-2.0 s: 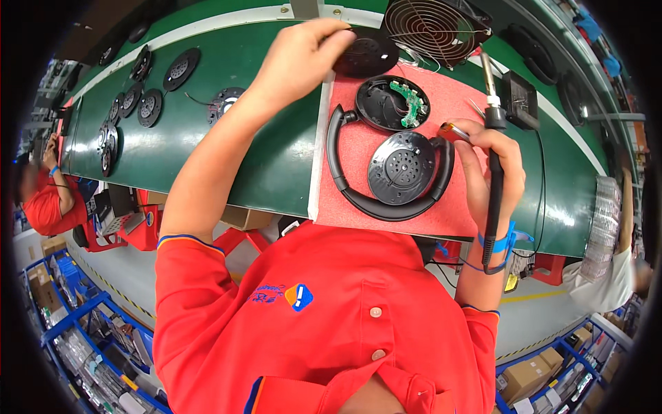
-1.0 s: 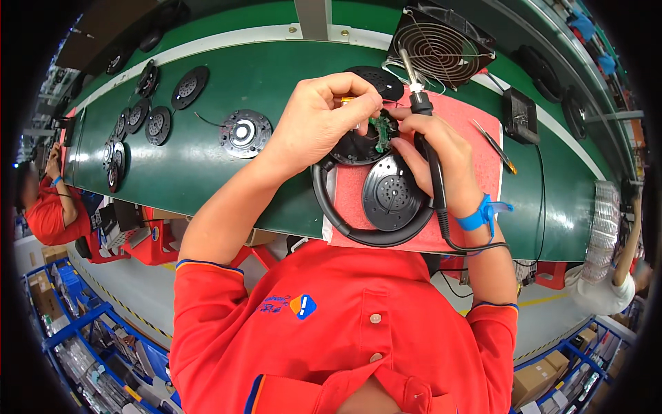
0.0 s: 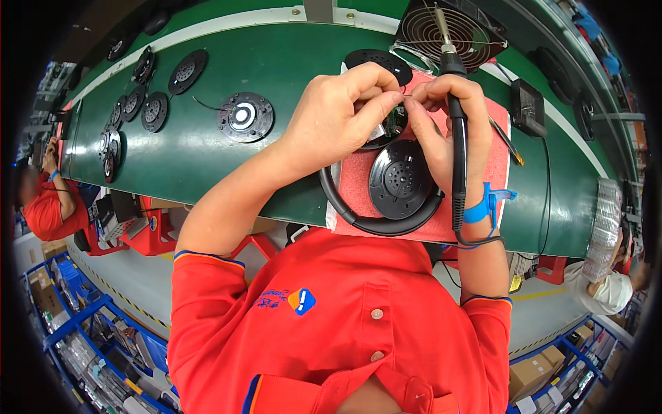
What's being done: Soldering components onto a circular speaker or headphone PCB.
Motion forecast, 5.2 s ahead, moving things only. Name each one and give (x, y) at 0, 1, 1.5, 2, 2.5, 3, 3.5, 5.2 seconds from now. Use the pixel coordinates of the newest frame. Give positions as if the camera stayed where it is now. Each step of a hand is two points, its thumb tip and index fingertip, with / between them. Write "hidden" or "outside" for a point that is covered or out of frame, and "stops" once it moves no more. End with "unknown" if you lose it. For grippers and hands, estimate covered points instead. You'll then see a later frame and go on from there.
soldering iron: (454, 81) (451, 159) (447, 159) (452, 159) (456, 162) (448, 160) (446, 161) (609, 98)
black headphones with green circuit board: (385, 168) (387, 164) (387, 165) (388, 166) (386, 164) (386, 165) (386, 166) (589, 63)
round black speaker plate: (379, 65) (379, 65) (379, 65) (379, 65) (379, 65) (379, 65) (379, 65) (580, 58)
small silver battery: (376, 131) (342, 72) (343, 72) (343, 72) (345, 71) (348, 72) (348, 73) hidden
left hand: (392, 99)/(388, 97) (374, 121)/(369, 118) (373, 121)/(368, 119) (374, 123)/(368, 121) (374, 121)/(373, 119) (370, 125)/(365, 124) (369, 127)/(366, 127) (353, 104)/(350, 101)
right hand: (410, 104)/(426, 87) (462, 151)/(443, 155) (441, 142)/(435, 153) (453, 147)/(443, 157) (461, 147)/(448, 156) (445, 144)/(438, 156) (440, 145)/(435, 158) (584, 98)/(599, 94)

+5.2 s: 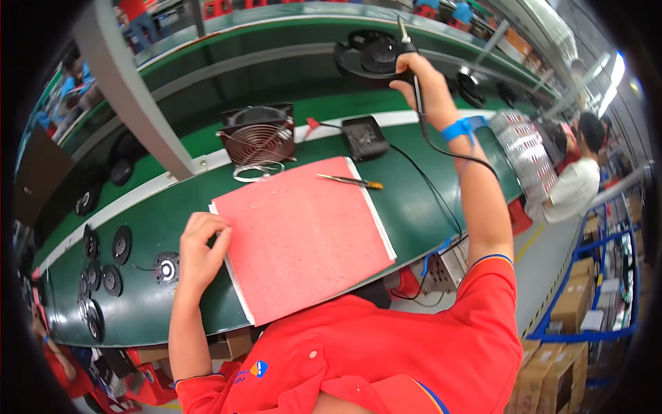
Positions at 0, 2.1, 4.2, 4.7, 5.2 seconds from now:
soldering iron: (412, 62) (456, 205) (490, 125) (480, 120) (480, 118)
black headphones with green circuit board: (370, 57) (355, 80) stops
right hand: (393, 87)/(399, 70) (446, 201)/(451, 197) (480, 127)/(485, 118) (470, 121)/(476, 114) (467, 121)/(476, 112)

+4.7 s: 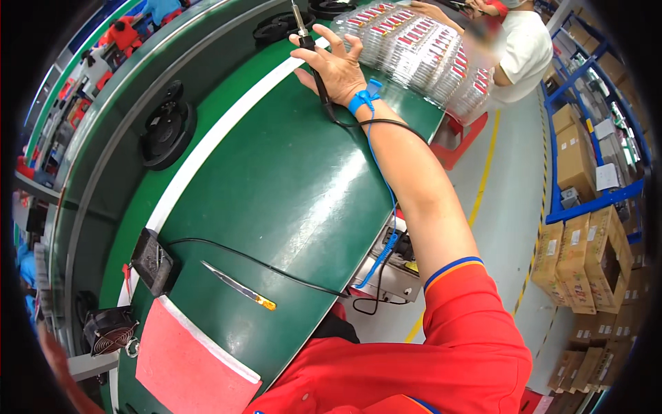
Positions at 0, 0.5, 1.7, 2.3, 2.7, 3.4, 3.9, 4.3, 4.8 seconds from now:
soldering iron: (311, 57) (306, 56) (312, 51) (330, 61) (329, 72) (252, 246) (244, 232) (264, 204) (180, 343)
black headphones with green circuit board: hidden hidden hidden (96, 388) (96, 388) (82, 282) outside (180, 402) (191, 385)
metal tweezers with yellow grip: (239, 287) (239, 287) (239, 287) hidden hidden (210, 259) (214, 259) (226, 264) (226, 264)
right hand: (300, 68)/(295, 54) (292, 74)/(290, 55) (298, 70)/(297, 50) (317, 55)/(311, 37) (317, 78)/(306, 58) (258, 249)/(238, 251) (243, 241)/(230, 240) (262, 213)/(247, 204) (190, 341)/(178, 349)

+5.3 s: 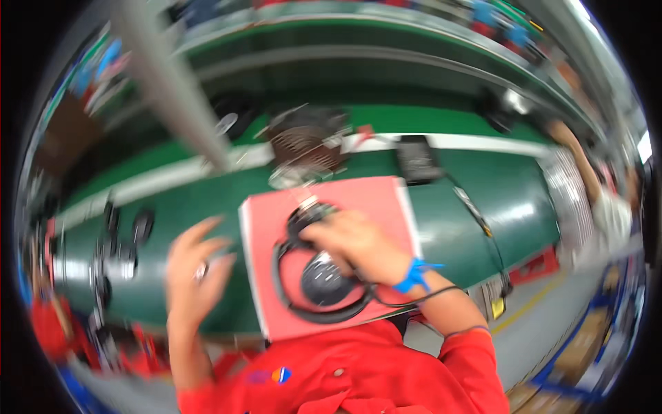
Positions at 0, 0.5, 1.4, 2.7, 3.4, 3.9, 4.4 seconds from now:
soldering iron: (331, 233) (306, 230) (348, 221) (378, 190) (373, 192) (372, 193) (364, 199)
black headphones with green circuit board: (321, 265) (316, 270) (330, 276) (322, 273) stops
round black speaker plate: (202, 271) (194, 263) hidden (298, 275) stops
left hand: (219, 263)/(213, 250) (190, 241)/(183, 233) (319, 230)/(322, 241) (338, 217)/(341, 217) (339, 217)/(337, 218) (338, 215)/(338, 218) (329, 218)/(328, 218)
right hand: (329, 252)/(309, 233) (311, 246)/(295, 232) (329, 227)/(330, 212) (354, 222)/(361, 195) (352, 218)/(358, 196) (352, 223)/(357, 196) (341, 224)/(346, 201)

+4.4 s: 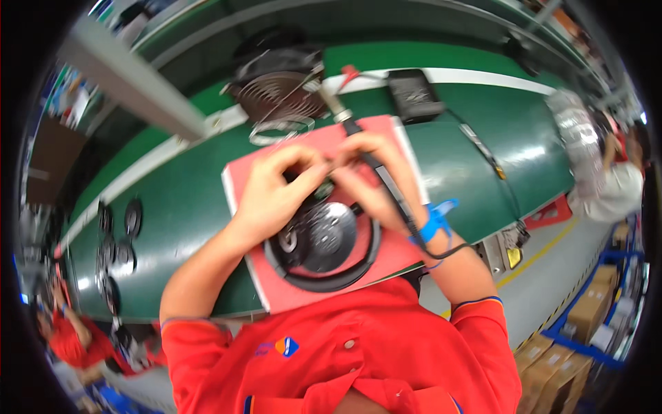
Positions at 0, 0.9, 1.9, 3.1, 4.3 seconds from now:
soldering iron: (362, 145) (344, 155) (373, 136) (489, 151) (440, 139)
left hand: (324, 169)/(324, 169) (307, 168)/(307, 170) (334, 166)/(336, 171) (328, 162)/(330, 167) (312, 165)/(310, 164)
right hand: (339, 174)/(342, 148) (327, 171)/(328, 153) (352, 170)/(356, 142) (482, 154)/(485, 142) (443, 172)/(439, 135)

